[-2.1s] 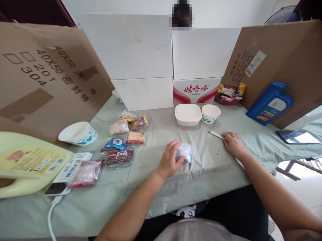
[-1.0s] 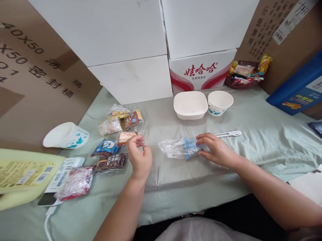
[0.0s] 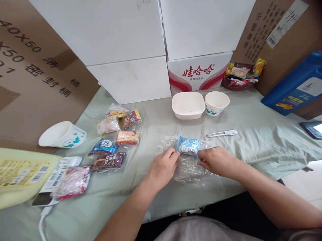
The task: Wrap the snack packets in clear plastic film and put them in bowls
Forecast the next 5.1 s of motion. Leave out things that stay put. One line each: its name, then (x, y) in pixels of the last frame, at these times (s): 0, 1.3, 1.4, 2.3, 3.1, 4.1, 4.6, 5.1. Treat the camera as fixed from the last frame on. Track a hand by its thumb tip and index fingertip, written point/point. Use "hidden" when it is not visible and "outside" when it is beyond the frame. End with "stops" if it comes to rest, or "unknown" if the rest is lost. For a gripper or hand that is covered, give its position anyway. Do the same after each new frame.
light blue snack packet: (188, 146) (182, 108) stops
clear plastic film: (187, 163) (191, 152) (185, 154) (175, 147) (174, 154) (176, 155) (182, 155) (175, 154)
left hand: (174, 161)/(179, 158) (173, 159)/(170, 142) (170, 151)/(168, 142) (165, 179)/(172, 154) (156, 153)/(156, 155) (149, 143)/(147, 141) (176, 156)/(177, 146) (169, 159)/(169, 142)
right hand: (200, 162)/(203, 161) (206, 127)/(206, 122) (197, 136)/(193, 130) (196, 180)/(177, 162) (192, 141)/(189, 143) (197, 139)/(198, 140) (198, 139)/(197, 139) (183, 169)/(178, 147)

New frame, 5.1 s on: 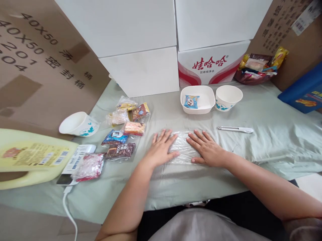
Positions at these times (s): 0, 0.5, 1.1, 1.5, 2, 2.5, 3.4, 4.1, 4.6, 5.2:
clear plastic film: (183, 147) (185, 147) (185, 141) (183, 140) (190, 139) (186, 140) (188, 155) (184, 148) (186, 151) (189, 151)
left hand: (177, 152)/(177, 136) (165, 166)/(166, 160) (158, 146)/(158, 147) (159, 139)/(159, 138) (188, 156)/(188, 139) (168, 139)/(164, 131) (200, 172)/(201, 171) (181, 145)/(175, 136) (178, 147)/(177, 135) (183, 148)/(184, 141)
right hand: (190, 162)/(185, 141) (212, 165)/(208, 160) (213, 143)/(211, 142) (207, 133)/(206, 132) (217, 128)/(217, 127) (211, 146)/(206, 139) (194, 156)/(189, 160) (194, 161)/(194, 162) (200, 164)/(197, 163) (198, 152)/(194, 142)

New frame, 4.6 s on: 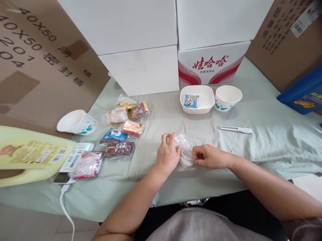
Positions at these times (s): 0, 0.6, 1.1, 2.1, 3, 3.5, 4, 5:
clear plastic film: (185, 150) (188, 151) (185, 147) (189, 148) (197, 144) hidden hidden hidden
white utility knife: (235, 129) (235, 129) (235, 129) (235, 129) (235, 129) (235, 129) (235, 129) (216, 129)
red and cream snack packet: (133, 128) (133, 128) (133, 128) (133, 128) (133, 128) (133, 128) (136, 129) (192, 144)
clear plastic film: (135, 129) (135, 129) (135, 129) (135, 129) (135, 129) (135, 129) (138, 131) (195, 143)
left hand: (177, 146)/(176, 134) (182, 148)/(183, 140) (179, 144)/(182, 142) (182, 149)/(191, 137) (186, 151)/(183, 141) (189, 152)/(186, 142) (130, 121)/(119, 112) (186, 149)/(194, 145)
right hand: (199, 163)/(196, 162) (197, 151)/(193, 141) (192, 168)/(188, 162) (189, 142)/(192, 143) (201, 140)/(197, 143) (218, 109)/(216, 110) (233, 116)/(237, 115) (219, 130)/(220, 130)

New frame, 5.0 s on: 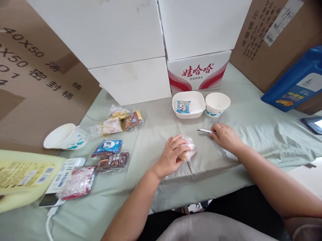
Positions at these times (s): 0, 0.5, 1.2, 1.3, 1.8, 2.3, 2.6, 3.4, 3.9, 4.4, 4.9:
white utility knife: (209, 132) (192, 147) (217, 134) stops
red and cream snack packet: (187, 149) (182, 153) (184, 151) (181, 145) (180, 144) (181, 145) (180, 144) (178, 146) (188, 118) (193, 107) (193, 107)
clear plastic film: (189, 147) (181, 151) (175, 153) (174, 148) (179, 147) (180, 161) (180, 161) (173, 160) (185, 152) (181, 153) (172, 155)
left hand: (181, 155)/(188, 150) (166, 155)/(176, 161) (161, 152)/(163, 154) (151, 149)/(152, 154) (171, 150)/(172, 143) (169, 157)/(174, 153) (172, 153)/(165, 131) (163, 141)/(163, 136) (168, 145)/(168, 137) (169, 145)/(168, 136) (153, 140)/(149, 134)
right hand: (212, 132)/(213, 133) (200, 147)/(196, 147) (196, 150)/(191, 150) (205, 140)/(202, 142) (193, 151)/(187, 137) (195, 159)/(194, 159) (198, 158)/(198, 153) (182, 157)/(175, 152) (183, 122)/(181, 112) (189, 92)/(190, 90) (182, 157)/(180, 139)

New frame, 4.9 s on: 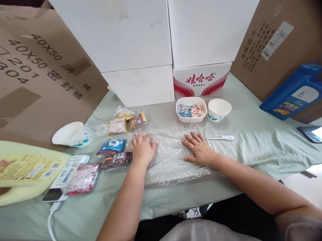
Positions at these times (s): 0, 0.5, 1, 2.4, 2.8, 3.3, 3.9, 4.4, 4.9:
clear plastic film: (174, 157) (187, 151) (181, 154) (183, 152) (184, 152) (186, 153) (177, 152) (181, 151) (182, 151)
left hand: (156, 141)/(153, 135) (179, 183)/(183, 171) (169, 165)/(170, 166) (162, 143)/(162, 142) (180, 157)/(179, 158) (187, 164)/(186, 147) (164, 146)/(163, 142) (153, 144)/(151, 144) (160, 142)/(153, 142)
right hand: (184, 159)/(182, 141) (198, 133)/(196, 121) (204, 170)/(196, 168) (204, 147)/(205, 145) (208, 139)/(210, 145) (197, 152)/(195, 141) (188, 169)/(184, 147) (204, 133)/(207, 136) (206, 134)/(206, 134)

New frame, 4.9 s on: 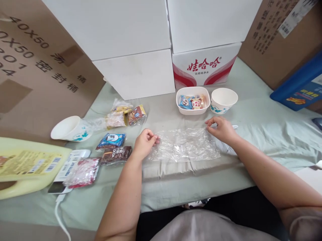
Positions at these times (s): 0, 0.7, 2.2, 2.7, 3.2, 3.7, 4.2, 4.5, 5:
clear plastic film: (183, 145) (181, 144) (183, 143) (181, 142) (181, 144) (180, 144) (182, 144) (184, 141) (187, 150)
left hand: (159, 135)/(152, 136) (151, 134)/(152, 130) (173, 168)/(174, 158) (153, 159)/(155, 161) (155, 142)/(155, 143) (151, 142)/(150, 140) (189, 160)/(183, 141) (184, 155)/(179, 139) (203, 169)/(207, 167)
right hand: (209, 127)/(209, 127) (211, 130)/(208, 127) (212, 158)/(206, 155) (214, 153)/(212, 155) (209, 139)/(209, 140) (205, 136)/(205, 135) (193, 165)/(186, 141) (203, 142)/(200, 132) (201, 148)/(194, 148)

